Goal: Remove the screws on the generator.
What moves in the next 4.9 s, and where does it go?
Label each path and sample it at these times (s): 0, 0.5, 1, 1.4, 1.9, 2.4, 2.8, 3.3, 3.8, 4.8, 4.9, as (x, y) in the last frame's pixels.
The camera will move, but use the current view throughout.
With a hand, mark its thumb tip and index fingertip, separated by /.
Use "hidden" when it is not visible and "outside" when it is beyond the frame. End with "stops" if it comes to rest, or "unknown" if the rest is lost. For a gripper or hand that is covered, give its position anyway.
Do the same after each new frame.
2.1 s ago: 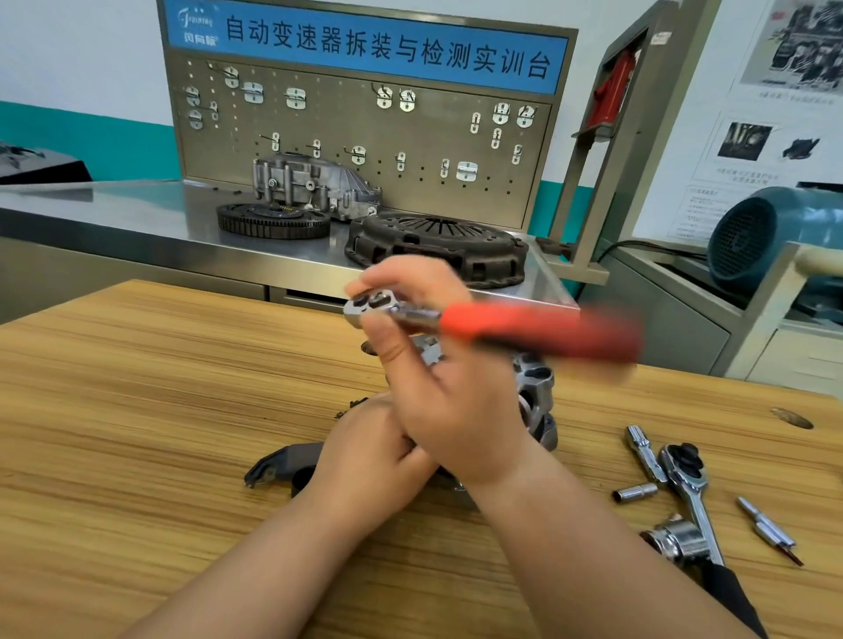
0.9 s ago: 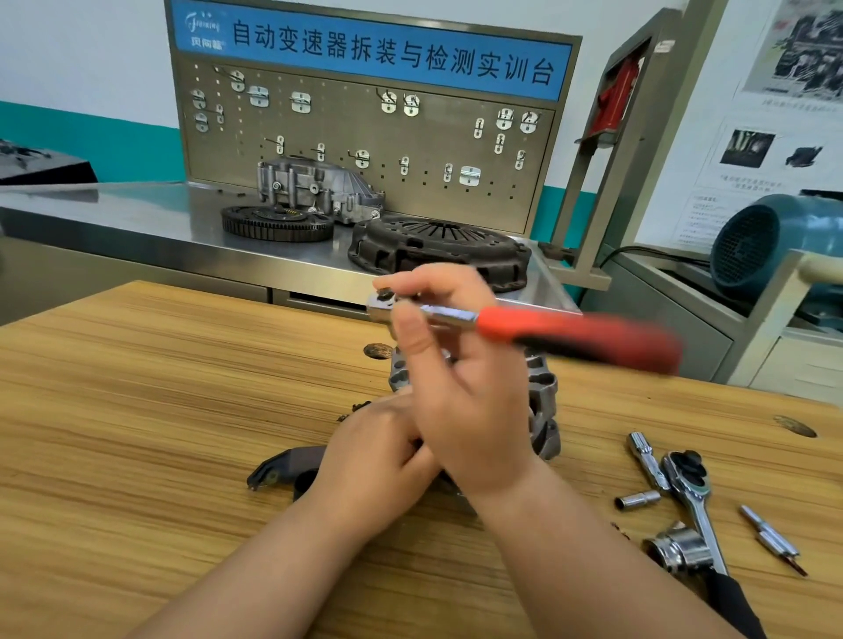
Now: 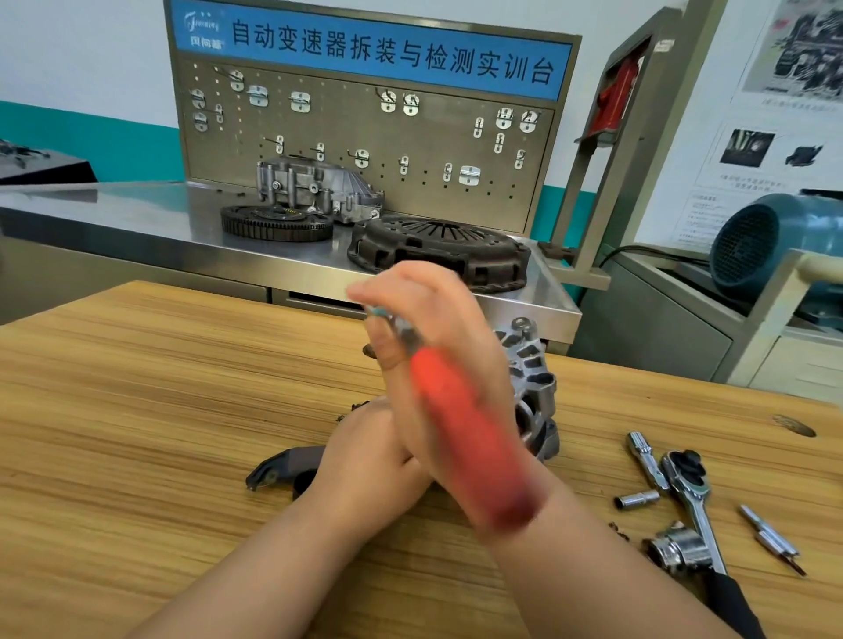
red-handled ratchet wrench with extension and socket: (432, 375) (419, 398) (397, 398) (486, 272) (490, 280) (478, 271) (487, 266) (488, 266) (506, 279) (463, 262) (479, 261)
left hand: (434, 419)/(433, 416) (432, 426)/(430, 417) (433, 408)/(425, 431) (452, 421)/(442, 443) (458, 423)/(439, 460) (455, 430)/(440, 458) (459, 411)/(429, 450) (462, 417)/(460, 435) (455, 416)/(474, 410) (456, 430)/(469, 436) (457, 425)/(475, 437)
right hand: (381, 320)/(356, 293) (366, 329)/(356, 318) (373, 339)/(345, 324) (404, 297)/(384, 269) (407, 297)/(386, 273) (397, 301)/(379, 274) (416, 281)/(400, 261) (424, 280)/(400, 257) (424, 285)/(406, 260) (415, 279)/(400, 253) (407, 285)/(394, 248)

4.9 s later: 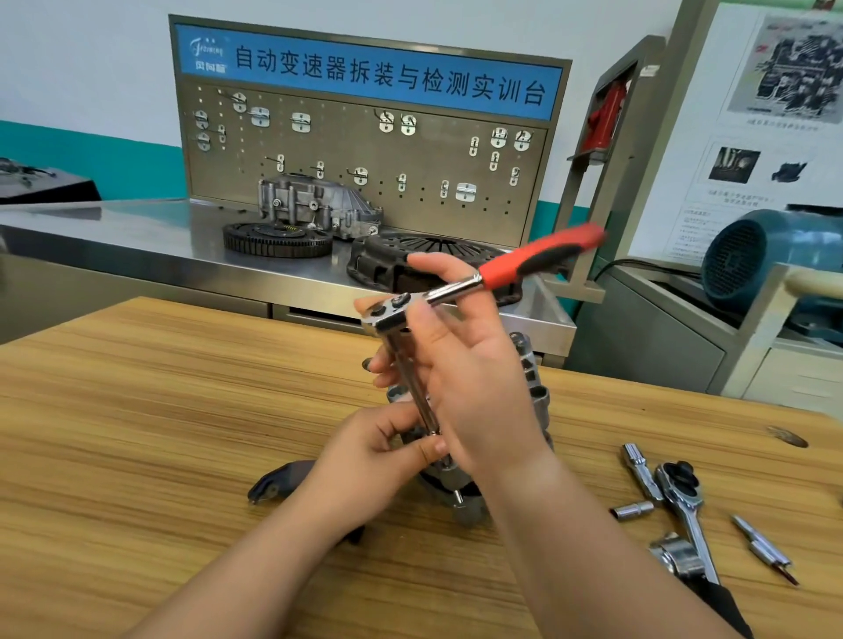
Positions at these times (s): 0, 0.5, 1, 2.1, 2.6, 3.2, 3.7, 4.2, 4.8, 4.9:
red-handled ratchet wrench with extension and socket: (472, 282) (484, 308) (463, 338) (425, 386) (526, 234) (697, 278) (802, 260) outside (734, 296) (718, 302)
long steel bolt: hidden hidden hidden hidden (445, 468) (445, 451) (535, 556) (608, 606) (612, 577) (612, 577)
left hand: (453, 437)/(470, 449) (425, 427)/(466, 456) (460, 431)/(471, 440) (442, 433)/(458, 446) (452, 465)/(452, 452) (451, 420)/(434, 429) (571, 503)/(549, 513) (634, 556)/(615, 540) (410, 352)/(419, 344) (421, 357)/(425, 340)
right hand: (404, 304)/(392, 271) (396, 321)/(381, 290) (385, 325)/(372, 302) (381, 326)/(366, 287) (476, 233)/(459, 208) (649, 260)/(632, 234) (748, 239)/(729, 220) (831, 247)/(822, 238) (685, 285)/(674, 285) (665, 290)/(656, 293)

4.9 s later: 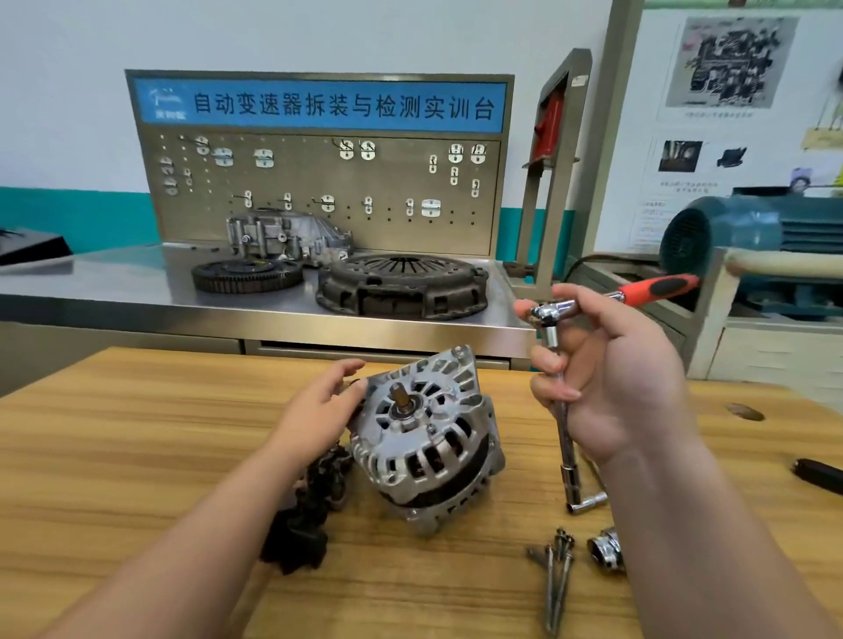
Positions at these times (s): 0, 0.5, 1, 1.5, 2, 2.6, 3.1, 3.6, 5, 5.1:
red-handled ratchet wrench with extension and socket: (603, 300) (582, 310) (498, 234) (533, 245) (533, 364) (545, 415) (560, 218) (445, 247) (420, 255) (421, 256)
silver generator (alternator): (425, 437) (429, 438) (427, 434) (423, 436) (427, 440) (398, 474) (410, 469) (415, 468) (401, 459) (402, 459)
left hand: (369, 377)/(375, 359) (377, 375)/(386, 367) (355, 367)/(378, 371) (348, 386)/(353, 419) (362, 375)/(365, 419) (358, 380)/(344, 425) (358, 385)/(360, 429) (357, 384)/(359, 427) (390, 377)/(408, 366) (395, 380)/(409, 363)
right hand: (561, 294)/(551, 297) (554, 299)/(542, 307) (432, 203)/(410, 223) (456, 259)/(464, 297) (465, 365)/(470, 403) (447, 403)/(490, 471) (500, 150)/(449, 213) (374, 220)/(360, 263) (376, 261)/(353, 285) (377, 259)/(355, 284)

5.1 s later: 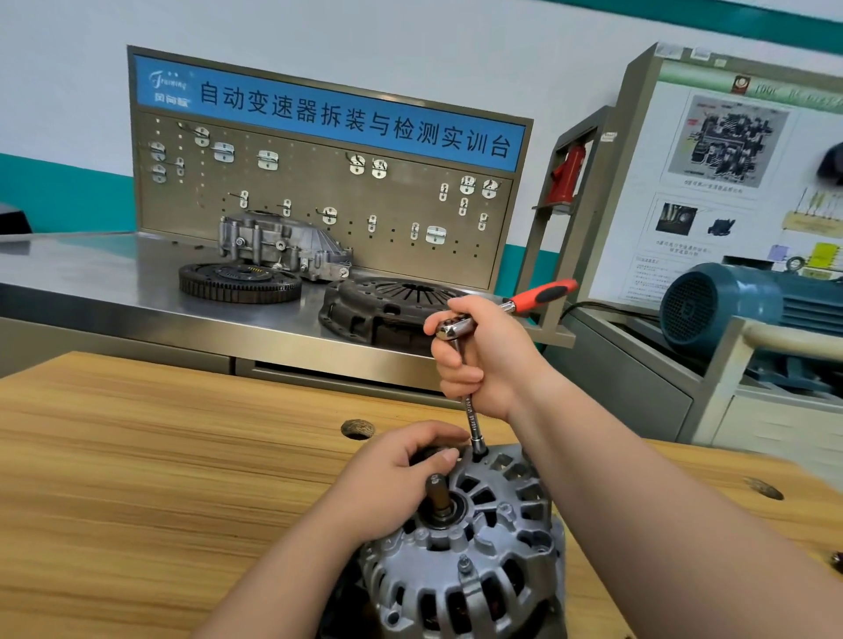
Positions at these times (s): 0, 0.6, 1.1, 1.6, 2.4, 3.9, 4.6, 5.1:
red-handled ratchet wrench with extension and socket: (503, 307) (500, 314) (502, 307) (475, 335) (487, 332) (502, 321) (497, 320) (511, 314)
left hand: (458, 447)/(479, 430) (479, 433)/(472, 442) (476, 431)/(470, 445) (477, 432)/(468, 444) (475, 434)/(478, 441) (476, 431)/(470, 445) stops
right hand: (445, 303)/(426, 331) (440, 286)/(417, 327) (454, 296)/(423, 324) (424, 323)/(405, 332) (430, 321)/(417, 320) (423, 323)/(405, 317) (427, 318)/(409, 330) (449, 290)/(409, 324)

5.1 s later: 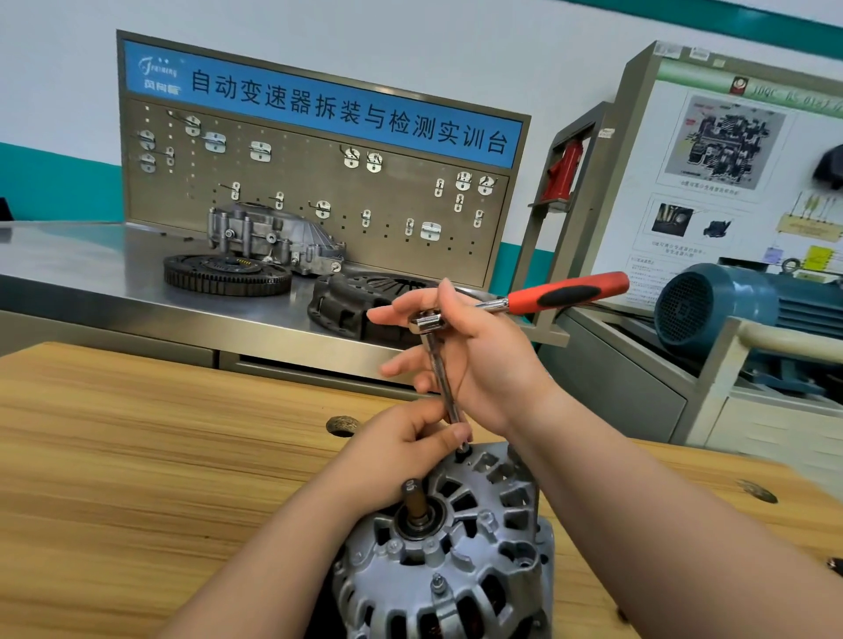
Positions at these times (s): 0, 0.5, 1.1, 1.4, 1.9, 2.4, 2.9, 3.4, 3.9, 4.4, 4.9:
red-handled ratchet wrench with extension and socket: (501, 304) (493, 318) (467, 336) (478, 298) (477, 298) (489, 297) stops
left hand: (467, 427)/(458, 445) (469, 431)/(469, 443) (466, 432)/(466, 443) (471, 432)/(478, 442) (470, 430)/(480, 447) (468, 434)/(475, 444) (468, 435)/(470, 446) (466, 436)/(470, 442) (467, 434)/(473, 445) (472, 435)/(462, 443) (468, 430)/(462, 439)
right hand: (435, 278)/(392, 313) (409, 276)/(396, 333) (402, 285)/(405, 333) (410, 275)/(403, 322) (414, 276)/(401, 320) (416, 275)/(394, 325) (415, 270)/(400, 324) (415, 273)/(396, 325) (431, 263)/(399, 325) (410, 276)/(383, 334) (408, 278)/(401, 325)

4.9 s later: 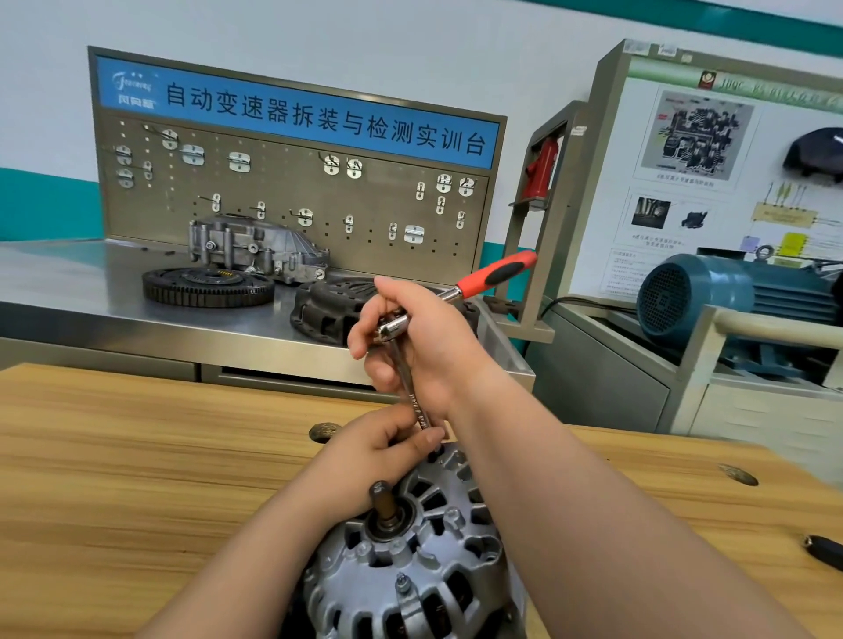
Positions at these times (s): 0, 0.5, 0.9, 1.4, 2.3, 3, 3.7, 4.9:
red-handled ratchet wrench with extension and socket: (450, 294) (449, 293) (438, 320) (453, 311) (434, 316) (418, 329) (442, 298) (447, 294)
right hand: (371, 282)/(363, 329) (371, 281)/(371, 326) (374, 283)/(353, 339) (380, 276)/(354, 332) (345, 313)/(345, 330) (373, 312)/(348, 302) (385, 299)/(355, 306) (413, 285)/(376, 313)

